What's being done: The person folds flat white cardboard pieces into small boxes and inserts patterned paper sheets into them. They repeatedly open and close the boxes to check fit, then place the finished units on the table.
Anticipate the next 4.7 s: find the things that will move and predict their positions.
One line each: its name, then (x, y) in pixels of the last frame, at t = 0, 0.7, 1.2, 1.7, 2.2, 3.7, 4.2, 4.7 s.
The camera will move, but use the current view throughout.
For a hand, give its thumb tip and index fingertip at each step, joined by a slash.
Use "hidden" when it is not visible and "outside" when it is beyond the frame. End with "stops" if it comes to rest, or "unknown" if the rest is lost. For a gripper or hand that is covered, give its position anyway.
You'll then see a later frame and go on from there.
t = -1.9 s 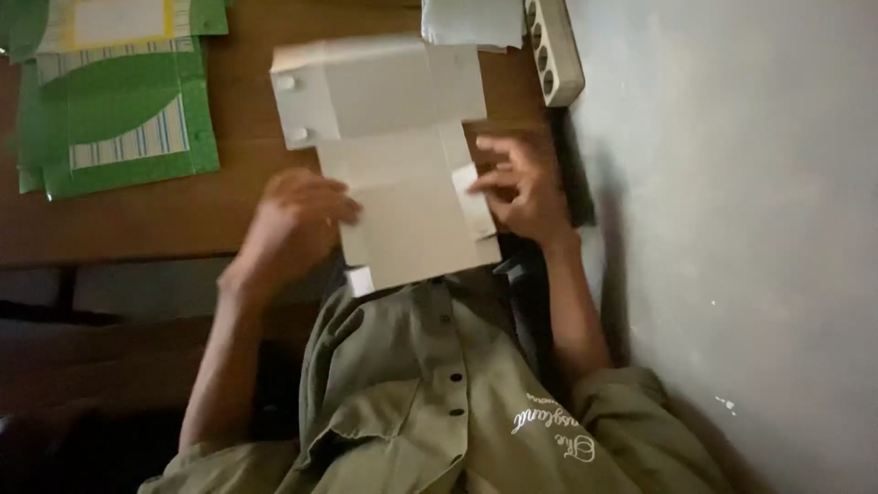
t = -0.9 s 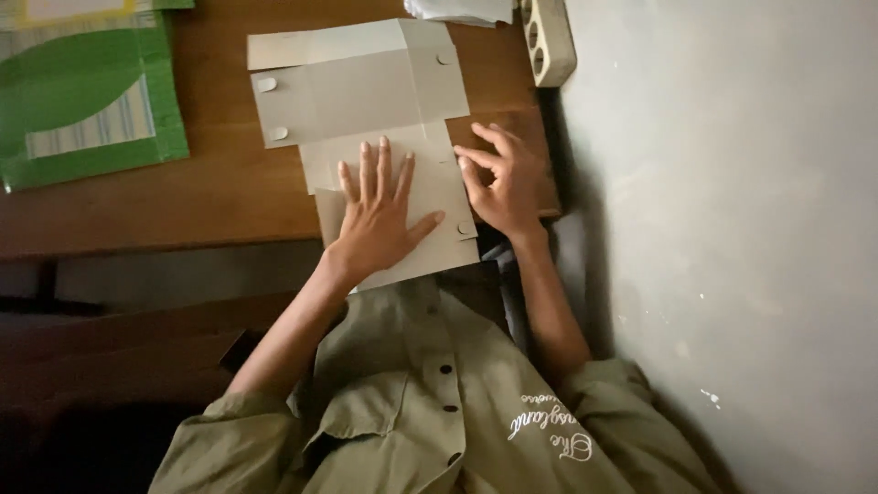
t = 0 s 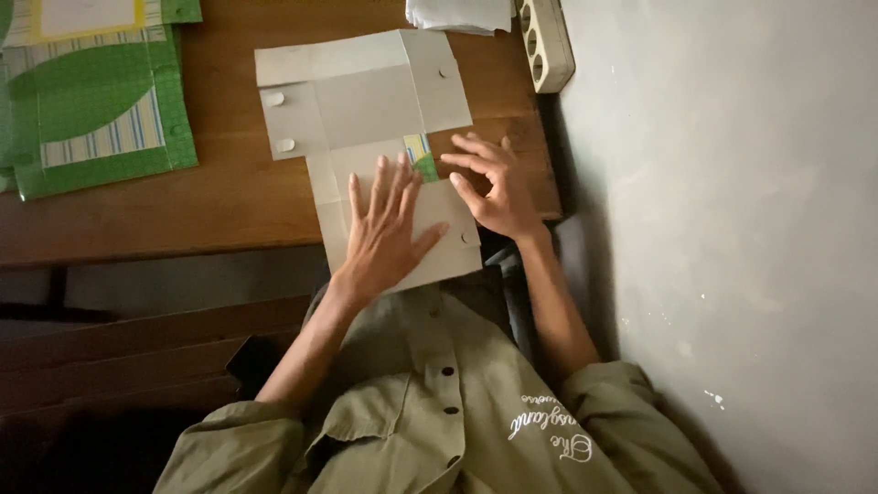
flat cardboard box blank, white inside and green patterned outside: (381, 158) (383, 175) stops
left hand: (447, 231)/(418, 174) (420, 163)/(417, 107) (421, 173)/(417, 108) stops
right hand: (451, 177)/(440, 159) (436, 183)/(432, 147) (431, 187)/(433, 148) (427, 163)/(437, 146) (429, 168)/(439, 142) (432, 187)/(436, 149) (428, 164)/(438, 149) (427, 176)/(436, 145)

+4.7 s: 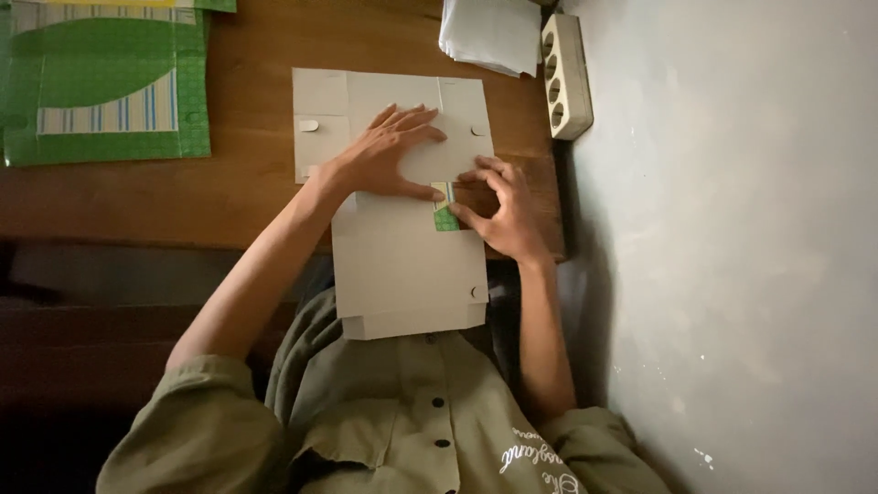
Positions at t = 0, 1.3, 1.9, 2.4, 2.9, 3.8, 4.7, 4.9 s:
left hand: (442, 200)/(444, 141) (398, 284)/(359, 218) (385, 272)/(340, 207) (378, 218)/(374, 176) (387, 159)/(402, 117) (373, 175)/(373, 121) (364, 233)/(365, 115) (357, 219)/(363, 119)
right hand: (448, 207)/(461, 178) (449, 210)/(459, 183) (448, 210)/(459, 183) (436, 207)/(419, 171) (397, 226)/(383, 195) (388, 239)/(377, 209) stops

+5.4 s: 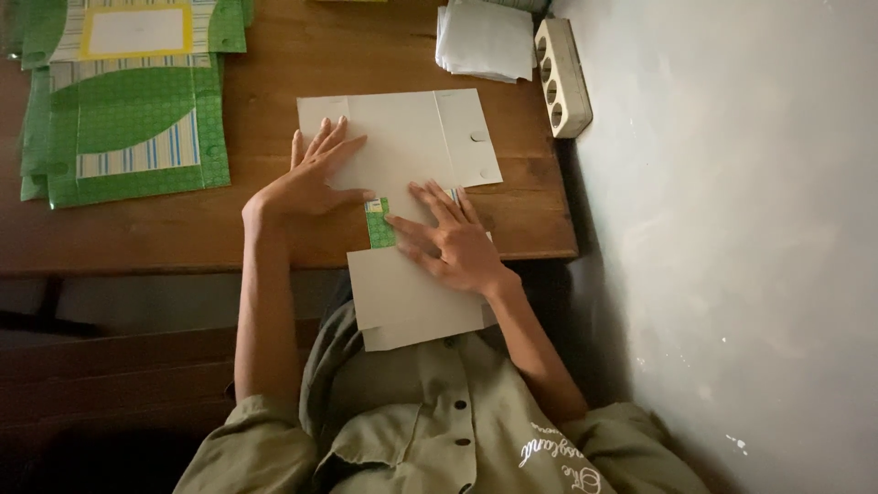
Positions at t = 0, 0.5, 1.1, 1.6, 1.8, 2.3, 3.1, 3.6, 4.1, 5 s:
flat cardboard box blank, white inside and green patterned outside: (412, 214) (412, 213) (412, 213) (413, 212) (413, 212) (414, 211) (415, 212) (417, 224) (415, 239) (419, 225)
left hand: (374, 201)/(367, 141) (372, 219)/(366, 142) (377, 227)/(368, 142) (378, 225)/(369, 144) (379, 222)/(367, 143) (377, 234)/(368, 142) (376, 242)/(375, 179) (383, 259)/(382, 200) (356, 259)/(357, 245) (348, 213)/(334, 186)
right hand: (398, 250)/(384, 223) (400, 248)/(384, 221) (399, 247)/(384, 221) (397, 248)/(386, 222) (399, 247)/(388, 222) (400, 245)/(385, 220) (400, 246)/(389, 221) (467, 217)/(434, 190) (494, 247)/(464, 242) (454, 187)/(487, 205)

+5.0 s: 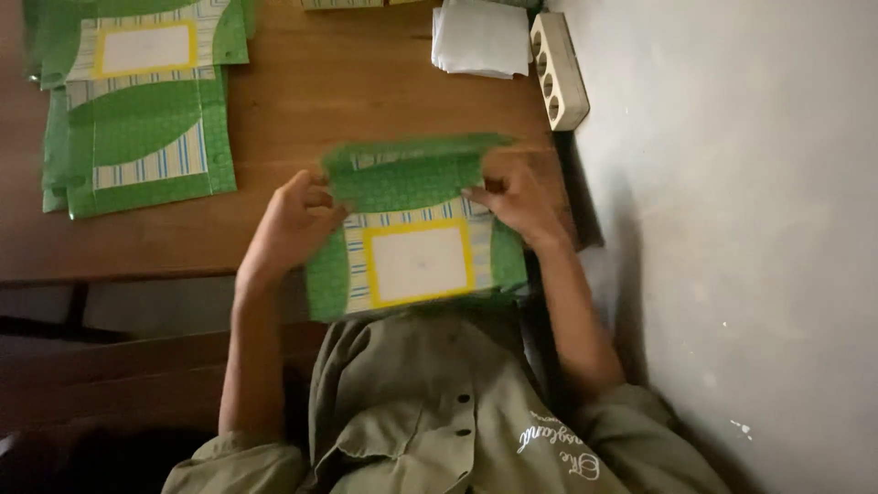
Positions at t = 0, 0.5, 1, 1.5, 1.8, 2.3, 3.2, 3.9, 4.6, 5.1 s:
flat cardboard box blank, white inside and green patterned outside: (414, 220) (411, 204) (403, 200) stops
left hand: (346, 211)/(332, 185) (374, 202)/(360, 177) (442, 224)/(432, 174) (442, 228)/(429, 185) (440, 228)/(427, 187) (441, 225)/(428, 186) (442, 225)/(428, 186) (439, 233)/(424, 191) (372, 209)/(369, 170) (365, 207)/(362, 160)
right hand: (446, 181)/(480, 197) (452, 184)/(462, 173) (455, 194)/(444, 176) (447, 190)/(450, 157) (442, 174)/(455, 136) (439, 163)/(451, 126) (441, 164)/(460, 139) (445, 192)/(453, 151) (438, 202)/(414, 180) (392, 222)/(372, 191)

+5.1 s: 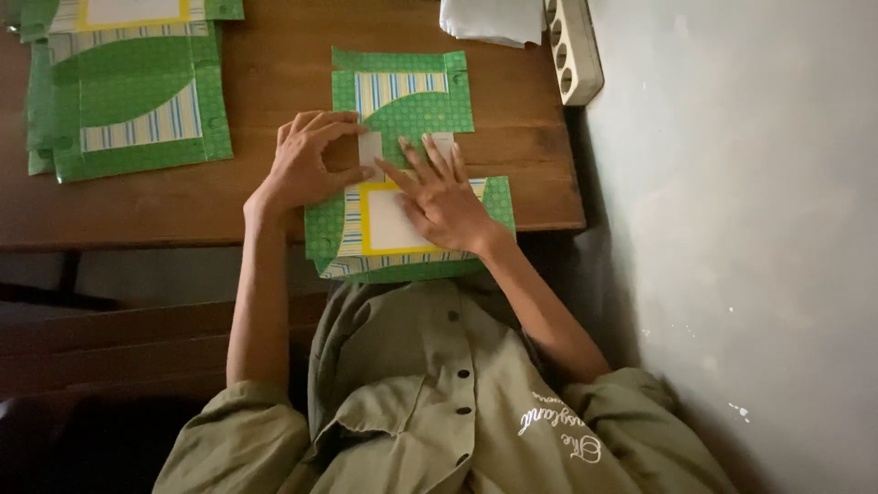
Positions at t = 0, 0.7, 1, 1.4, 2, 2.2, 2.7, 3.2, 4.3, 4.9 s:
left hand: (368, 180)/(365, 130) (359, 135)/(346, 88) (355, 134)/(351, 96) (362, 170)/(357, 104) (361, 166)/(352, 105) (357, 140)/(348, 102) (362, 158)/(356, 106) (371, 179)/(361, 111) (385, 178)/(357, 107) (383, 180)/(341, 138)
right hand: (396, 197)/(376, 163) (393, 202)/(373, 167) (391, 203)/(373, 165) (392, 201)/(371, 166) (388, 202)/(375, 170) (389, 205)/(377, 176) (390, 203)/(375, 171) (389, 199)/(376, 168) (437, 169)/(436, 126) (454, 164)/(449, 126)

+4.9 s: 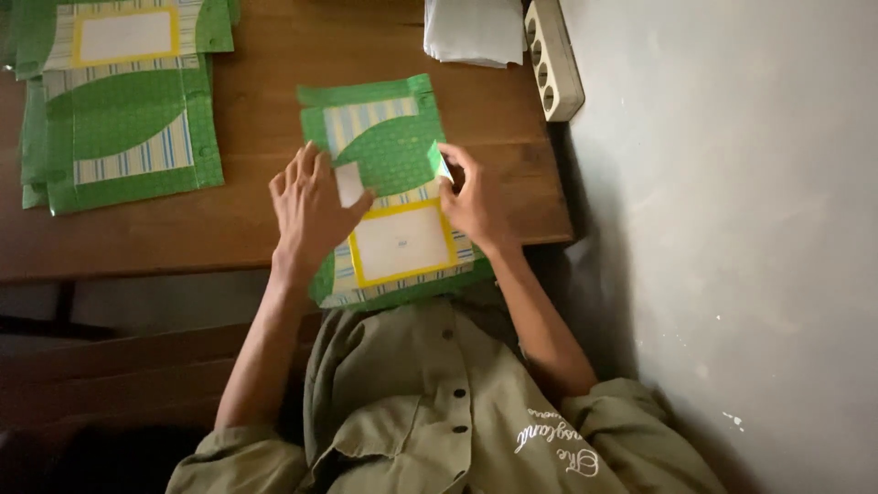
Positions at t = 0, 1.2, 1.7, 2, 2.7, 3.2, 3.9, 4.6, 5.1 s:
flat cardboard box blank, white inside and green patterned outside: (392, 195) (398, 245) (392, 219) (392, 217) (395, 219) (402, 218) (403, 214) (421, 234) (407, 264)
left hand: (374, 199)/(331, 161) (335, 263)/(343, 263) (361, 233)/(379, 221) (364, 237)/(369, 231) (397, 226)/(391, 181) (456, 222)/(434, 172) (462, 233)/(422, 149) (485, 254)/(461, 167) (466, 260)/(434, 207)
right hand: (442, 182)/(436, 145) (464, 223)/(457, 229) (428, 205)/(422, 218) (424, 218)/(419, 229) (474, 197)/(459, 195) (484, 182)/(484, 163) (453, 191)/(450, 174) (465, 206)/(455, 187) (446, 255)/(440, 212)

